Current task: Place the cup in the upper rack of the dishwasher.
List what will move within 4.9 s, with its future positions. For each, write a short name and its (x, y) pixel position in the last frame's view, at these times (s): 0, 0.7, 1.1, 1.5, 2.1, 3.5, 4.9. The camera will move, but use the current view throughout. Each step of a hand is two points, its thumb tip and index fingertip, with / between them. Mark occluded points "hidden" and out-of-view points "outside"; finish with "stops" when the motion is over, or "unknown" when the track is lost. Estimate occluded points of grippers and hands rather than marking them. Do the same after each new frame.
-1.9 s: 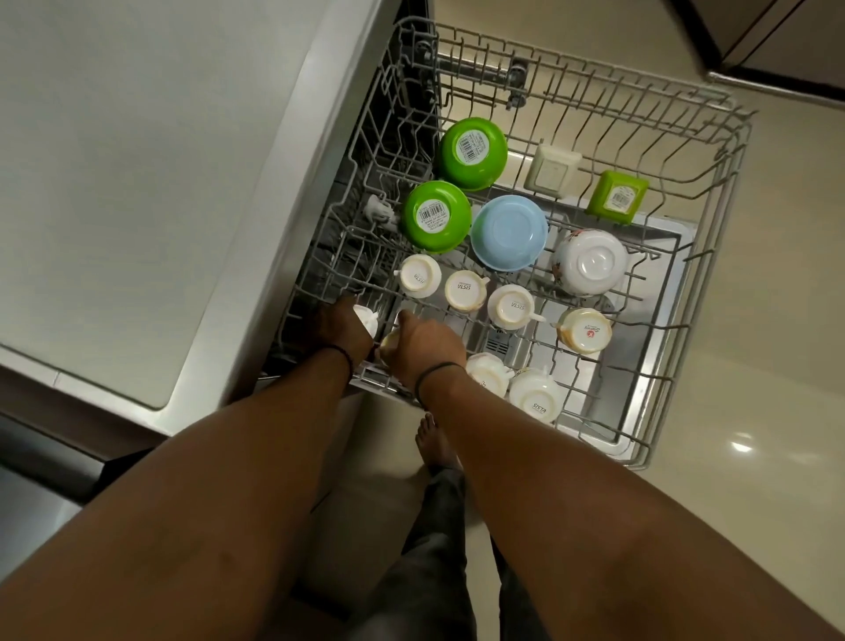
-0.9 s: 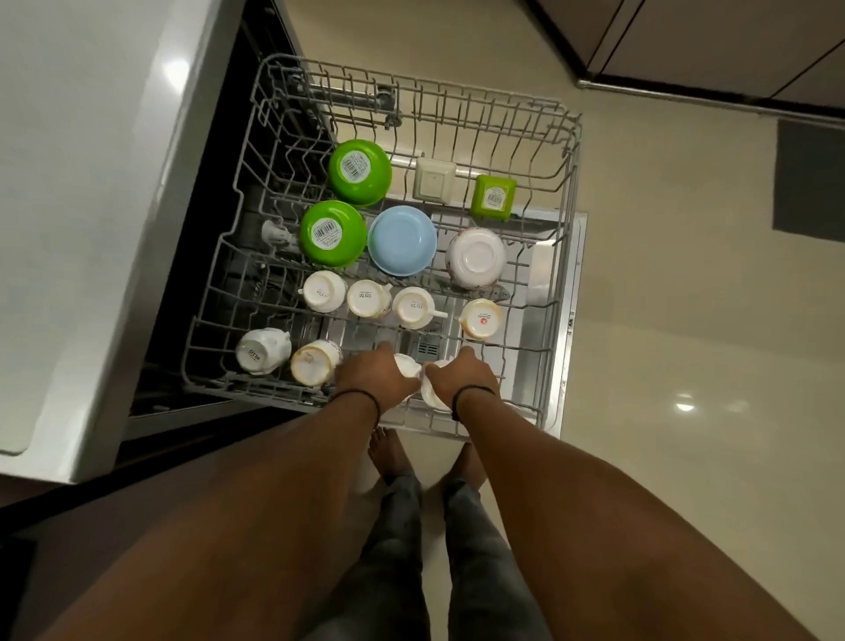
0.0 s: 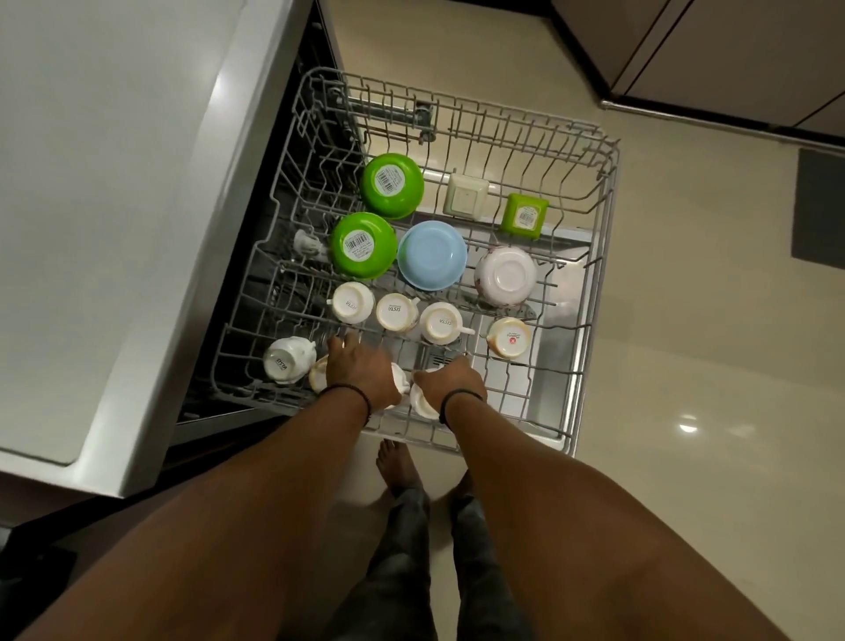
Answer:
red floral cup: hidden hidden hidden outside outside outside (439, 361)
red floral cup: hidden hidden hidden outside outside hidden (506, 405)
left hand: (397, 391)/(381, 365) (396, 373)/(370, 343) (370, 317)/(331, 256) outside unknown
right hand: (416, 369)/(449, 365) (438, 356)/(460, 358) (472, 317)/(489, 270) (33, 340)/(10, 215) unknown

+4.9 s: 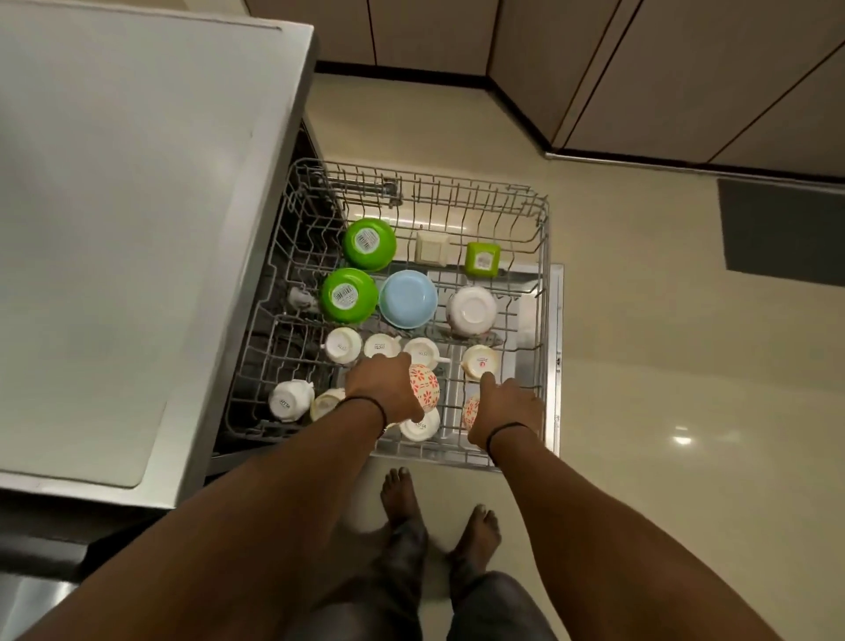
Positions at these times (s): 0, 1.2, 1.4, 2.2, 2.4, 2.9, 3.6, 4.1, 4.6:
white teacup: (420, 424) (420, 424) (420, 424) (420, 424) (420, 424) (427, 413) (377, 385) (305, 356) (289, 333)
red floral cup: (420, 387) (448, 390) (452, 392) (436, 392) (449, 382) (448, 380) (431, 403) (409, 413) (410, 416)
red floral cup: (473, 414) (480, 415) (482, 415) (491, 419) (493, 420) stops
left hand: (423, 418)/(404, 371) (448, 410)/(436, 369) (452, 411)/(440, 375) (453, 424)/(438, 373) (423, 407)/(402, 388) (440, 434)/(419, 409) (403, 399)/(358, 369) (334, 363)/(287, 352) (319, 329)/(267, 324)
right hand: (477, 427)/(488, 385) (467, 434)/(491, 389) (463, 434)/(491, 387) (430, 426)/(443, 371) (441, 412)/(464, 360) (438, 409)/(453, 348) (426, 434)/(432, 375) (401, 441)/(413, 385) (398, 434)/(405, 388)

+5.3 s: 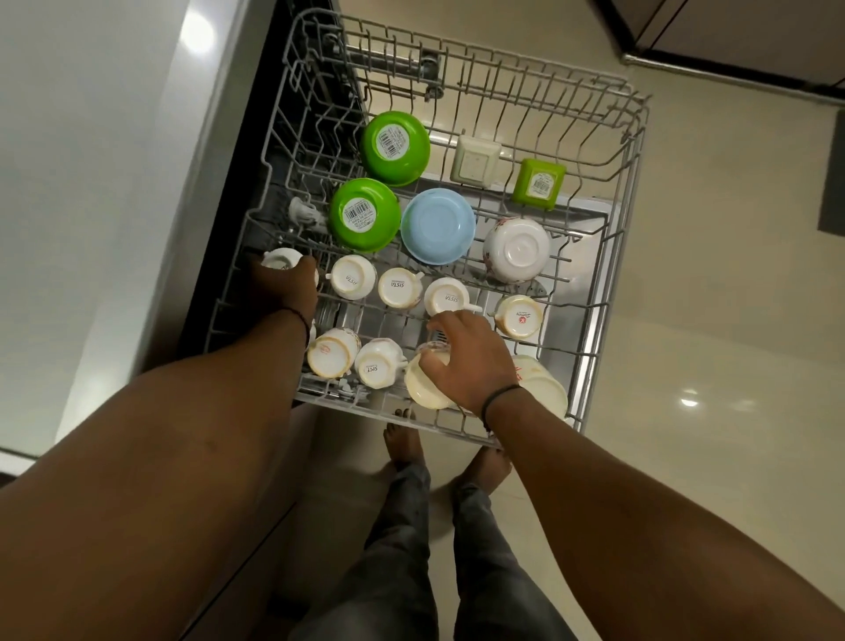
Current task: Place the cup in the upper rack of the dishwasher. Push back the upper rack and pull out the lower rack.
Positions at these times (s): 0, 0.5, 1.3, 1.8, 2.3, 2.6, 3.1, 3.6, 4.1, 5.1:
gray wire cup rack: (430, 233) (430, 233) (430, 233) (430, 233) (430, 233) (430, 233) (430, 233) (428, 248) (330, 228) (288, 178)
left hand: (310, 255)/(268, 259) (308, 262)/(261, 264) (299, 249)/(268, 266) (317, 275)/(277, 249) (351, 302)/(306, 265) (416, 309)/(380, 254) (572, 406)/(568, 338) (605, 462)/(595, 428) (474, 423)/(464, 416) (282, 347)/(243, 308)
right hand: (425, 356)/(434, 330) (427, 357)/(435, 333) (430, 357)/(441, 339) (420, 351)/(432, 333) (431, 344)/(447, 326) (461, 348)/(478, 313) (615, 324)/(619, 330) (625, 257)/(597, 285) (495, 207)/(481, 241) (265, 196)/(241, 215)

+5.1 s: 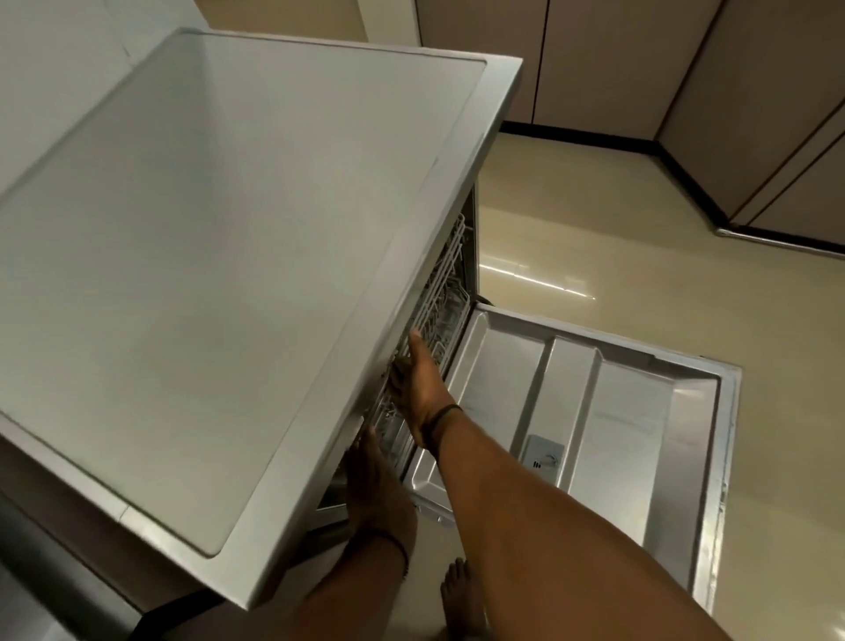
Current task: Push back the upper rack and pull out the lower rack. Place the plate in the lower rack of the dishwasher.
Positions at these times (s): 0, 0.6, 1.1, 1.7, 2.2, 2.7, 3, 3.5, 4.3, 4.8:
gray wire cup rack: (420, 317) (367, 360) stops
gray wire plate rack: (425, 363) (425, 363) (425, 363) (432, 384) (514, 418) (543, 426) (552, 443) stops
left hand: (387, 471)/(362, 426) (449, 460)/(417, 435) (429, 423)/(411, 396) (475, 443)/(473, 423) (619, 520)/(623, 495) (667, 551)/(665, 501) (590, 504)/(574, 452) (460, 543)/(440, 452) outside unknown
right hand: (413, 337)/(385, 347) (500, 383)/(484, 403) (450, 357)/(444, 363) (471, 364)/(458, 384) (638, 421)/(618, 442) (701, 443)/(668, 458) (677, 430)/(665, 441) (569, 535)/(568, 436) outside unknown

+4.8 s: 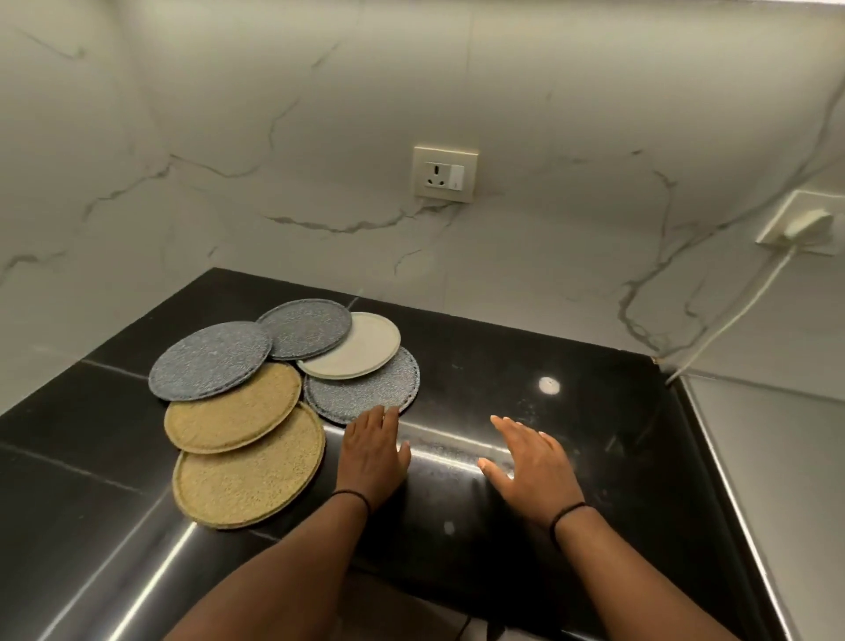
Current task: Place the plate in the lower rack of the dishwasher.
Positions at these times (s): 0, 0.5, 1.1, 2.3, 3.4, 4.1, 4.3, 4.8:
speckled yellow plate: (232, 410) (232, 410) (232, 410) (228, 435) outside outside outside outside
speckled yellow plate: (250, 472) (250, 472) (250, 472) (349, 534) hidden hidden outside outside
left hand: (407, 454)/(393, 418) (303, 496)/(277, 460) (172, 456)/(166, 488) (217, 442)/(205, 444) outside outside outside outside
right hand: (480, 460)/(495, 414) (407, 469)/(415, 427) (322, 456)/(334, 468) (411, 539)/(404, 516) unknown

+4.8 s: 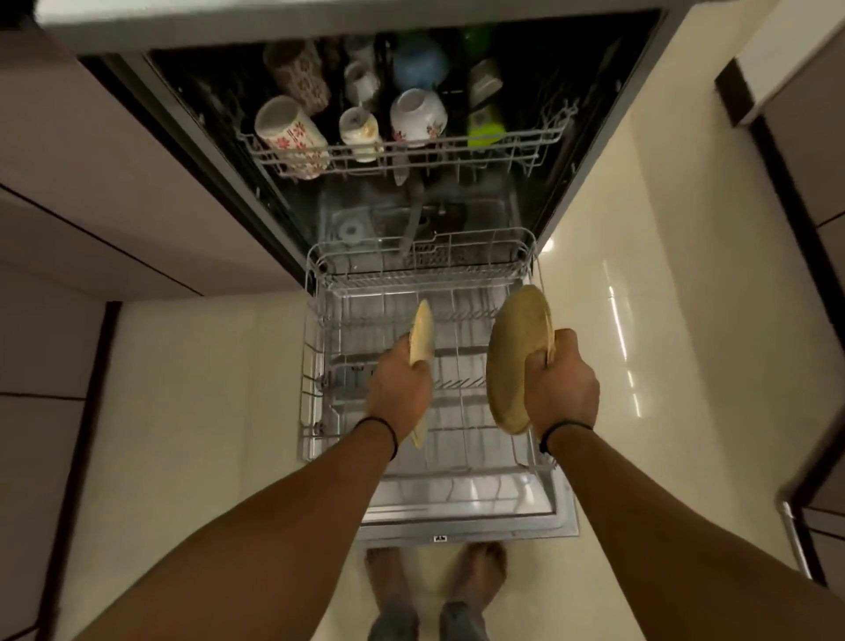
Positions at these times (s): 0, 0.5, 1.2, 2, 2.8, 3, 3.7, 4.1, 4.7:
speckled yellow plate: (421, 370) (434, 344) (446, 326) (445, 343) (444, 344) (445, 346) (442, 353) (442, 353) hidden
speckled yellow plate: (519, 358) (488, 339) (483, 340) (484, 341) (486, 346) (487, 347) (477, 328) (477, 328) hidden
left hand: (419, 360)/(416, 334) (436, 334)/(431, 321) (460, 326)/(451, 309) (467, 361)/(451, 334) (473, 378)/(438, 349) (474, 384)/(432, 352) (381, 375)/(337, 299) outside unknown
right hand: (547, 351)/(549, 345) (509, 329)/(511, 328) (503, 332)/(506, 323) (501, 336)/(506, 324) (493, 343)/(506, 334) (493, 349)/(507, 339) (450, 373)/(473, 311) (53, 368)/(55, 246) outside

